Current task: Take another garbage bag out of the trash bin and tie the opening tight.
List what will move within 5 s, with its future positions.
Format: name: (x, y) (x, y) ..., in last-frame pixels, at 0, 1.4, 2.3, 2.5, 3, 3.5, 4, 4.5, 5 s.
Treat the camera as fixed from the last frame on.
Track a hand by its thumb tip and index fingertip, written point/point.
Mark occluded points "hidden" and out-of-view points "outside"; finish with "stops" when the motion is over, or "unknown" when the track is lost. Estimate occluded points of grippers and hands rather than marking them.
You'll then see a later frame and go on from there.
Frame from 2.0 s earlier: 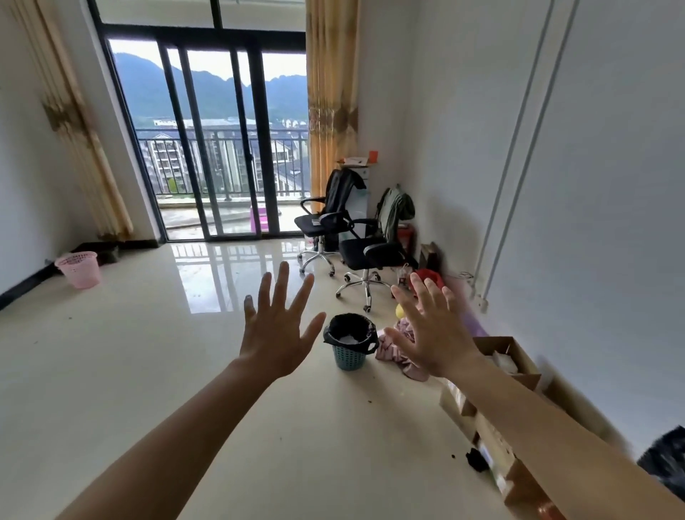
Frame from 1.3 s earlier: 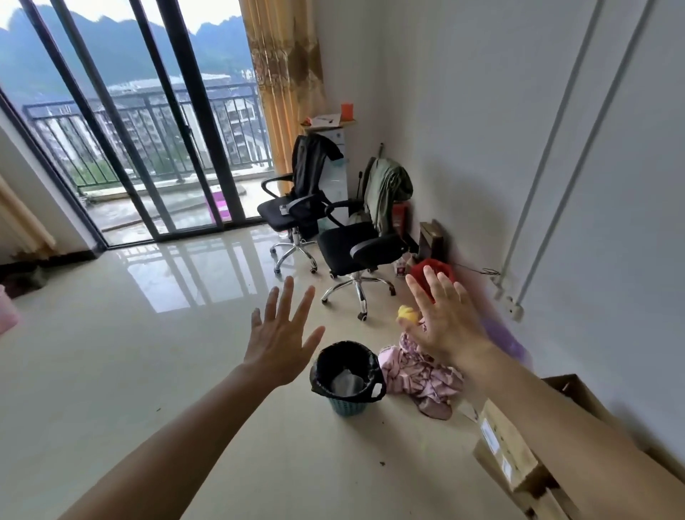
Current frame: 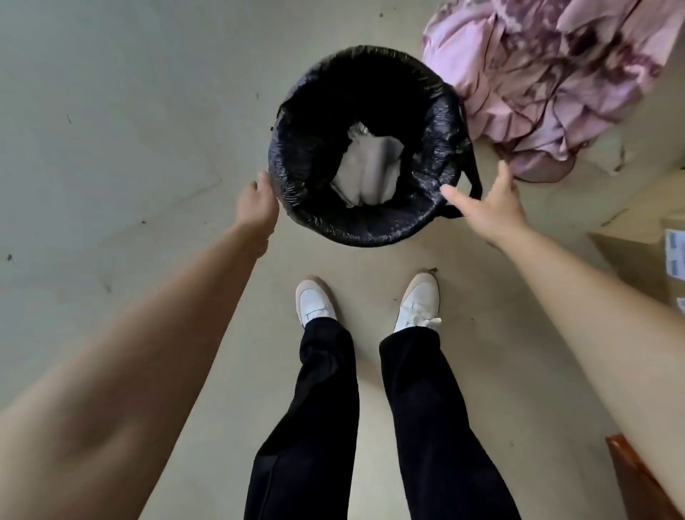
black garbage bag: (369, 148) (413, 135) hidden hidden outside (81, 274) (114, 281) (168, 219) (178, 214)
left hand: (261, 171)/(269, 190) (369, 119)/(369, 117) unknown
right hand: (443, 189)/(502, 163) (490, 138)/(497, 163) unknown

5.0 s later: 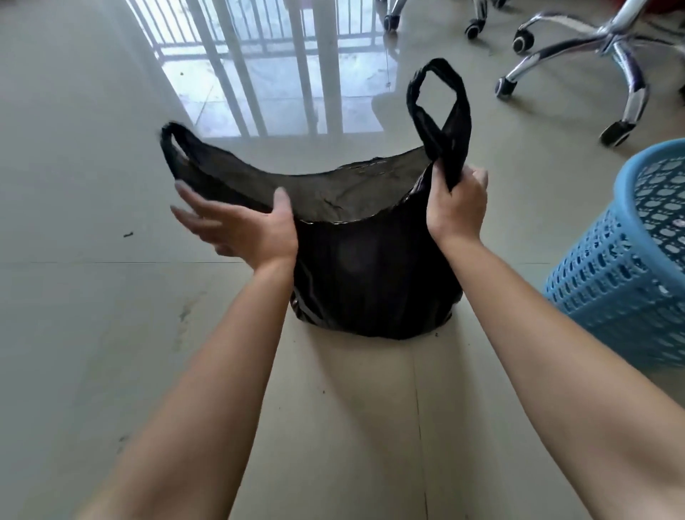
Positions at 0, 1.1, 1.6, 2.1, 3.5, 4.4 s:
black garbage bag: (369, 252) (362, 250) (371, 243) (378, 265) (367, 260) (356, 253)
left hand: (278, 188)/(186, 192) (325, 159)/(229, 151) (326, 120)/(325, 140) (371, 155)/(365, 169) (329, 126)/(358, 142) (342, 173)/(342, 163)
right hand: (443, 162)/(438, 180) (410, 150)/(394, 171) (410, 140)/(411, 177) (390, 190)/(398, 193) (404, 108)/(397, 111) (382, 186)/(377, 192)

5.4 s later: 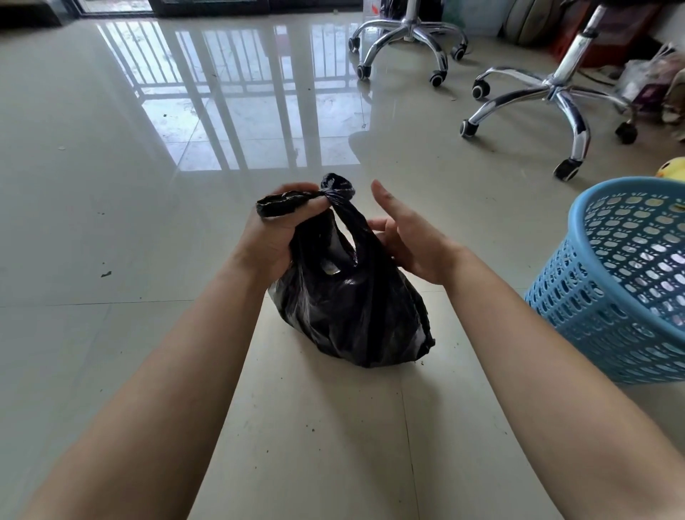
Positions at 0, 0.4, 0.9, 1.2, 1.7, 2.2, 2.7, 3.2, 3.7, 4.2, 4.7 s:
black garbage bag: (355, 298) (360, 292) (365, 283) (364, 279) (369, 275) (369, 259) (362, 295) (362, 302) (367, 292) (377, 302) (366, 321)
left hand: (328, 205)/(320, 190) (303, 172)/(338, 177) (245, 228)/(258, 244) (295, 199)/(283, 214) (327, 259)/(323, 249) (328, 186)/(339, 206) (331, 251)/(330, 264) (338, 273)/(336, 281) (305, 240)/(322, 249) (349, 248)/(344, 237) (323, 217)/(330, 240)
right hand: (366, 188)/(340, 237) (413, 170)/(392, 167) (481, 225)/(481, 229) (434, 191)/(445, 192) (396, 232)/(399, 243) (414, 191)/(414, 201) (382, 247)/(385, 254) (379, 270)/(384, 256) (397, 242)/(395, 247) (379, 230)/(388, 248) (366, 258)/(366, 260)

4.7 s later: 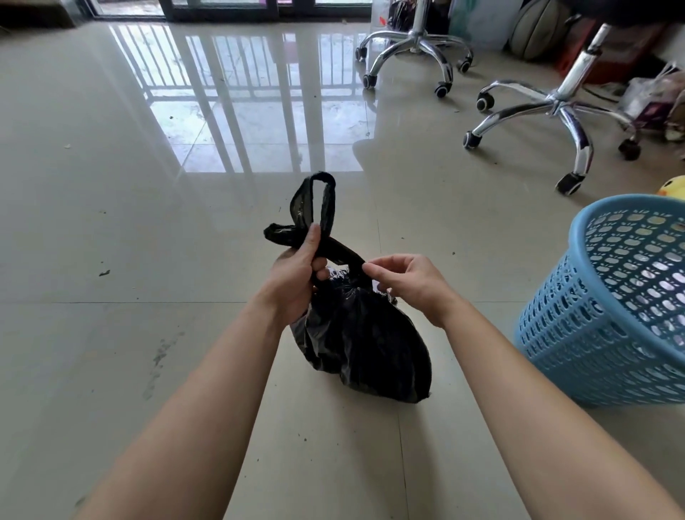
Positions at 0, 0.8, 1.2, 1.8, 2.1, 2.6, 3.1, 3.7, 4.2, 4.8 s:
black garbage bag: (362, 330) (370, 333) (377, 333) (357, 307) (357, 311) (360, 319) (365, 316) (354, 324) (356, 324) (360, 322)
left hand: (322, 225)/(328, 248) (350, 252)/(367, 263) (345, 254)/(362, 254) (338, 264)/(302, 259) (344, 274)/(318, 261) (329, 267)/(325, 255) (338, 258)/(340, 249) (335, 263)/(331, 251) (340, 257)/(339, 249) (321, 274)/(315, 274)
right hand: (364, 267)/(364, 268) (409, 191)/(401, 200) (428, 207)/(440, 231) (392, 236)/(389, 236) (367, 269)/(354, 256) (359, 283)/(354, 275) (353, 268)/(352, 264) (363, 271)/(358, 269) (363, 252)/(360, 259) (406, 276)/(412, 263)

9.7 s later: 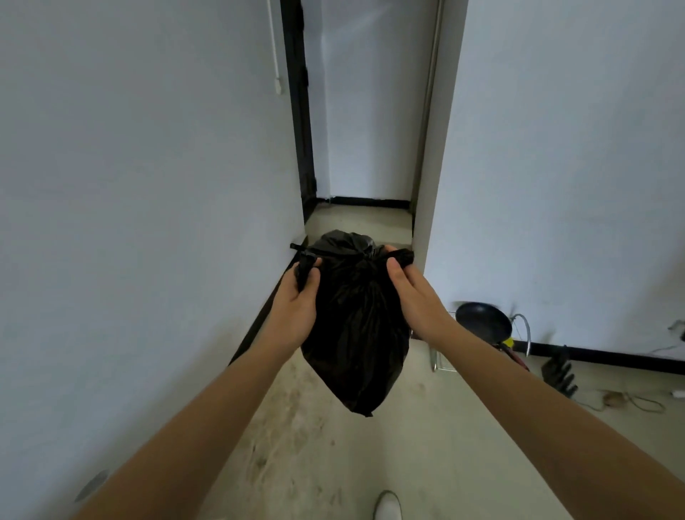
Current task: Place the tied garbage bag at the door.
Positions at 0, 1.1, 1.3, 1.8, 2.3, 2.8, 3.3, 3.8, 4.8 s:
black garbage bag: (355, 319) (289, 131) (298, 138) (310, 171) (307, 241) (301, 261) (301, 207) hidden hidden
left hand: (316, 267)/(322, 258) (279, 128)/(284, 130) (288, 136)/(292, 140) (298, 173)/(302, 176) (296, 236)/(298, 240) (292, 263)/(289, 265) (296, 193)/(293, 193) (304, 90)/(299, 79) (430, 118)/(446, 97)
right hand: (389, 260)/(376, 254) (308, 134)/(306, 132) (313, 142)/(312, 142) (316, 177)/(317, 180) (312, 239)/(314, 243) (311, 265)/(313, 267) (315, 193)/(320, 190) (327, 91)/(334, 82) (449, 133)/(472, 111)

